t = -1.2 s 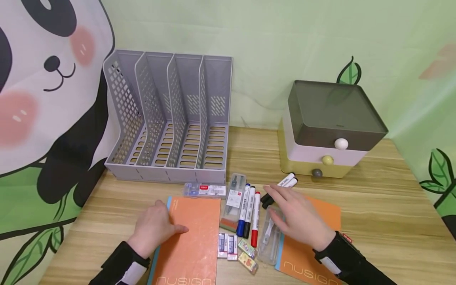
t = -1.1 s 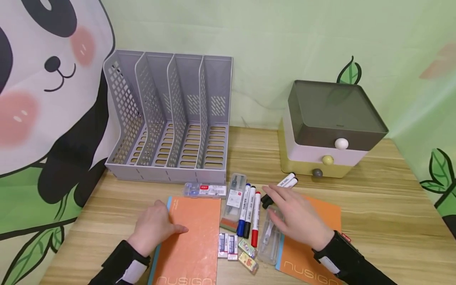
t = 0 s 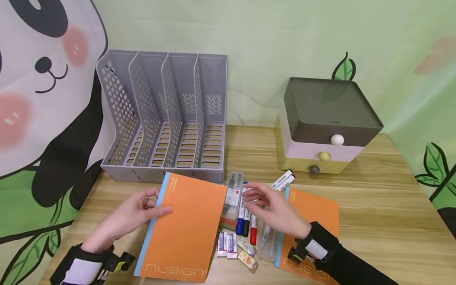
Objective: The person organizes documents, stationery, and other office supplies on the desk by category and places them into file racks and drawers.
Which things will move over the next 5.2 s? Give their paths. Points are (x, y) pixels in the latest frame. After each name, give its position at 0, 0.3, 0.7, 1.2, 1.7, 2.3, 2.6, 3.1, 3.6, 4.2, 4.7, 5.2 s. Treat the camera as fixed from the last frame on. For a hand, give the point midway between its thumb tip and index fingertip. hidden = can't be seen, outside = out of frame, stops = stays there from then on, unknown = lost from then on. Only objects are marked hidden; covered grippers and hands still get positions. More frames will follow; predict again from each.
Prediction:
orange notebook with blue spine: (182, 227) (201, 211) (212, 191) (228, 181) (231, 175) (195, 128) (189, 108) (210, 98) (219, 99) (222, 109) (212, 113) (210, 114)
left hand: (170, 202) (180, 189) (188, 177) (213, 179) (215, 185) (196, 157) (192, 142) (207, 124) (216, 123) (218, 126) (212, 129) (208, 135)
right hand: (241, 192) (234, 197) (236, 197) (253, 180) (251, 168) (258, 156) (260, 157) (256, 161) (254, 164) (252, 166) stops

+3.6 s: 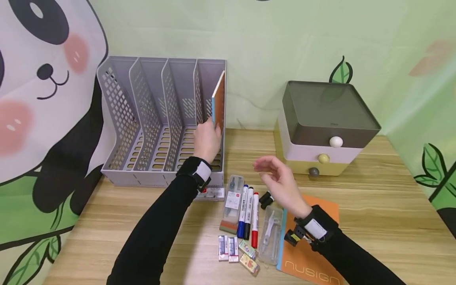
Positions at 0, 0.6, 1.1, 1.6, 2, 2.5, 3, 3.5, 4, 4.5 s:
orange notebook with blue spine: (219, 103) (221, 112) (211, 117) stops
left hand: (216, 126) (217, 129) (211, 132) (208, 138) (205, 144) (243, 172) (273, 199) (278, 207) (277, 206) (279, 199)
right hand: (254, 166) (252, 168) (252, 170) (251, 170) (259, 168) (278, 175) (293, 190) (294, 202) (298, 205) (297, 200)

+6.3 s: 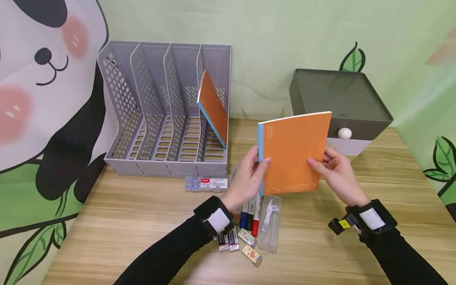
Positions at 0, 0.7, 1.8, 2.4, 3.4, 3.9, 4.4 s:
orange notebook with blue spine: (293, 154) (285, 154) (186, 89) (194, 82) (217, 98) (215, 110) (213, 107)
left hand: (265, 155) (266, 160) (193, 111) (200, 107) (218, 118) (214, 131) (211, 129)
right hand: (300, 154) (294, 151) (291, 153) (287, 156) (286, 159) stops

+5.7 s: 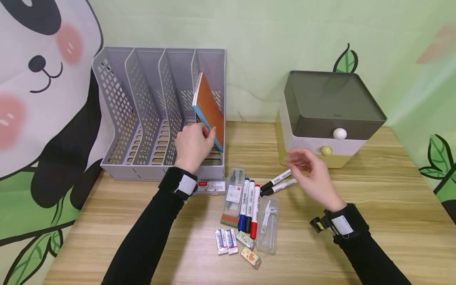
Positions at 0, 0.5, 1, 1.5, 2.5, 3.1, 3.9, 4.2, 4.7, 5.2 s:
dark gray drawer with white knob: (338, 130) (338, 130) (338, 130) (339, 129) (339, 130) (341, 134) (346, 141) stops
left hand: (210, 135) (249, 138) (270, 135) (286, 130) (292, 131) (292, 139) (292, 151) (291, 154) (277, 171) (278, 216)
right hand: (283, 159) (313, 144) (329, 140) (328, 134) (328, 132) (330, 141) (338, 156) (341, 160) (335, 170) (303, 186)

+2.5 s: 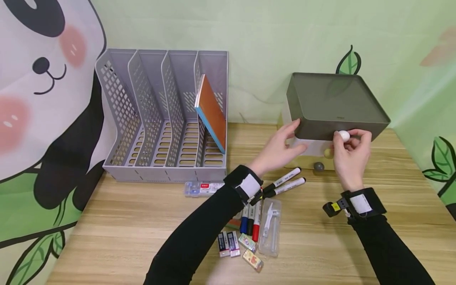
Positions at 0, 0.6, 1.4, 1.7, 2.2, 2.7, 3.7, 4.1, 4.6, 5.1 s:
dark gray drawer with white knob: (342, 131) (344, 136) (349, 143) stops
clear plastic case with white compass: (270, 227) (270, 227) (270, 227) (270, 227) (270, 227) (270, 227) (270, 228) (274, 221) (281, 197) (282, 189)
left hand: (295, 133) (294, 141) (294, 153) (294, 156) (280, 173) (280, 218) (275, 229) (275, 216) (279, 195) (270, 167)
right hand: (331, 134) (333, 143) (342, 158) (344, 162) (338, 172) (306, 188) (288, 190) (280, 190) (271, 190) (276, 186)

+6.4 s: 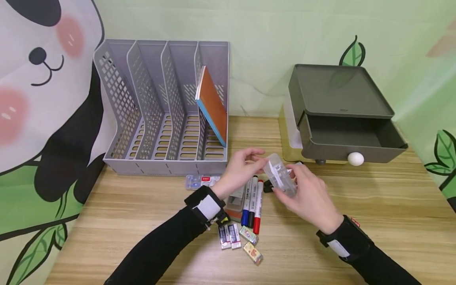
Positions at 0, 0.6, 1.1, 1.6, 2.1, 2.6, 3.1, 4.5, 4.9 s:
clear plastic case with white compass: (281, 177) (288, 181) (321, 152) (337, 140) (326, 131) (319, 127) (317, 130) stops
translucent gray case with white label: (235, 199) (235, 199) (235, 199) (235, 199) (235, 199) (235, 199) (235, 199) (237, 190) (238, 188)
left hand: (261, 156) (260, 147) (277, 149) (296, 145) (300, 146) (303, 150) (301, 151) (241, 175) (237, 188)
right hand: (274, 177) (282, 176) (311, 150) (325, 135) (322, 135) (316, 132) (311, 141) (276, 179) (270, 184)

